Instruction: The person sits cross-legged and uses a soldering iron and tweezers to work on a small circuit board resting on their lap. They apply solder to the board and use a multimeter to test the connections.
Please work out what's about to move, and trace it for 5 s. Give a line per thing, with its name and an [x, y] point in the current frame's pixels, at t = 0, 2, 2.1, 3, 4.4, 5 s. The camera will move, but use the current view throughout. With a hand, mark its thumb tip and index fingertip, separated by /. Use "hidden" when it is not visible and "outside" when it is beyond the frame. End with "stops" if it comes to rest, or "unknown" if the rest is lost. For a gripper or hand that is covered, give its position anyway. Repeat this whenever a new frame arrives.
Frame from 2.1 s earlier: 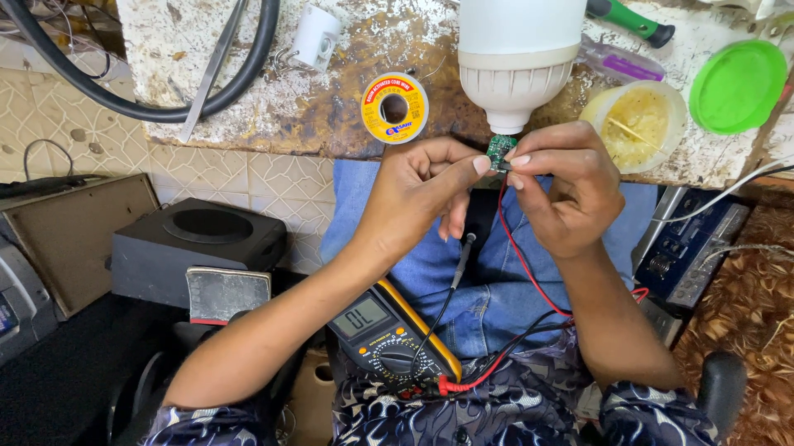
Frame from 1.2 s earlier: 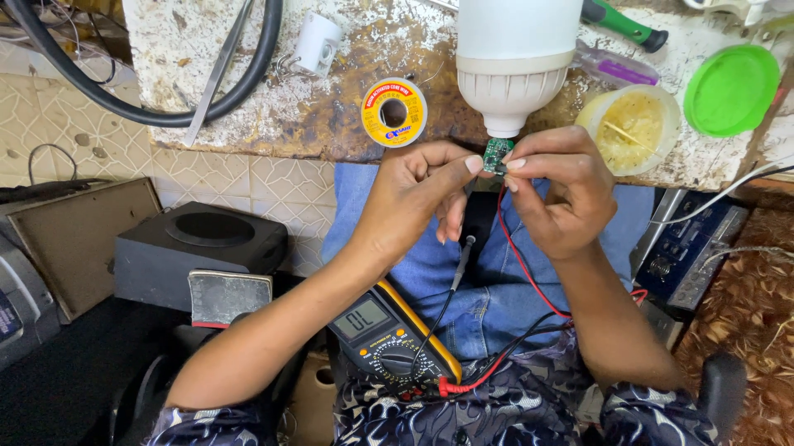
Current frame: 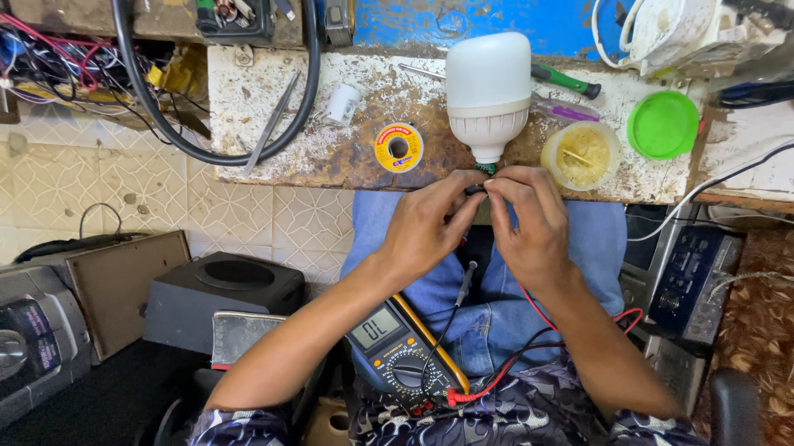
solder spool with yellow label: [398, 147] [364, 160] [363, 181] [420, 272] [428, 240] [410, 166]
soldering iron: hidden hidden hidden [685, 356] [690, 354] [712, 301]
left hand: [479, 196]/[487, 178] [399, 169]/[382, 158] [402, 183]/[381, 181] [470, 287]/[448, 271] [465, 255]/[451, 231] [441, 186]/[429, 135]

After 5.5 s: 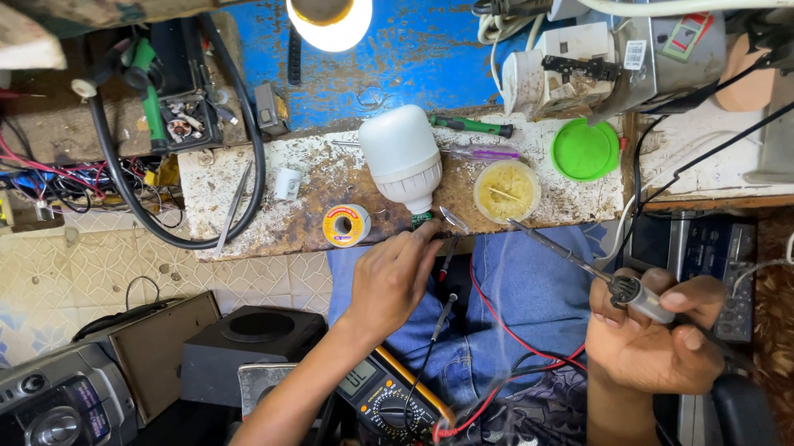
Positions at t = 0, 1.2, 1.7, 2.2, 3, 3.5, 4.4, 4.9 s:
white LED bulb: [402, 155] [402, 155] [402, 155] [402, 155] [402, 155] [402, 155] [410, 148] [420, 150]
small green circuit board: [422, 219] [422, 219] [422, 219] [422, 219] [422, 219] [422, 219] [400, 219] [407, 223]
soldering iron: [635, 296] [625, 282] [612, 281] [606, 287] [616, 290] [496, 258] [446, 225] [462, 234]
small black USB plug: hidden [418, 241] [408, 246] [408, 246] [411, 238] [409, 243] [397, 231] [400, 231]
left hand: [439, 248]/[436, 226] [415, 248]/[414, 238] [404, 264]/[404, 255] [404, 266]/[403, 256] [415, 263]/[409, 250] [410, 259]/[402, 244] [394, 245]/[389, 237] [396, 245]/[390, 235]
right hand: [681, 333]/[668, 312] [674, 312]/[657, 293] [660, 310]/[643, 289] [648, 317]/[634, 297] [623, 284]/[618, 285] [465, 291]/[448, 269] [429, 254]/[417, 241] [435, 261]/[423, 237]

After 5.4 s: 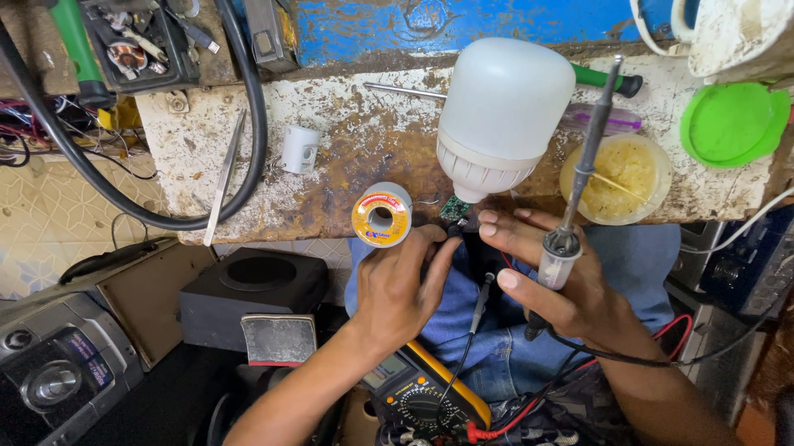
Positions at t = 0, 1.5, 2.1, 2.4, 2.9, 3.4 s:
white LED bulb: [502, 116] [479, 113] [489, 63] [491, 66] [504, 69] [504, 69]
small green circuit board: [455, 209] [449, 207] [451, 170] [457, 174] stops
soldering iron: [560, 253] [609, 53] outside [629, 7] [616, 114] [591, 267]
small black USB plug: [455, 229] [450, 227] [449, 214] [451, 214] [454, 214] [460, 231]
left hand: [453, 244]/[441, 239] [451, 244]/[437, 240] [461, 241]/[438, 225] [458, 241]/[439, 223] [459, 245]/[444, 229] [383, 213]/[387, 197]
right hand: [509, 275]/[490, 234] [455, 188]/[497, 109] [455, 145]/[510, 46] [463, 157]/[509, 61] [486, 246]/[508, 171] [518, 353]/[529, 329]

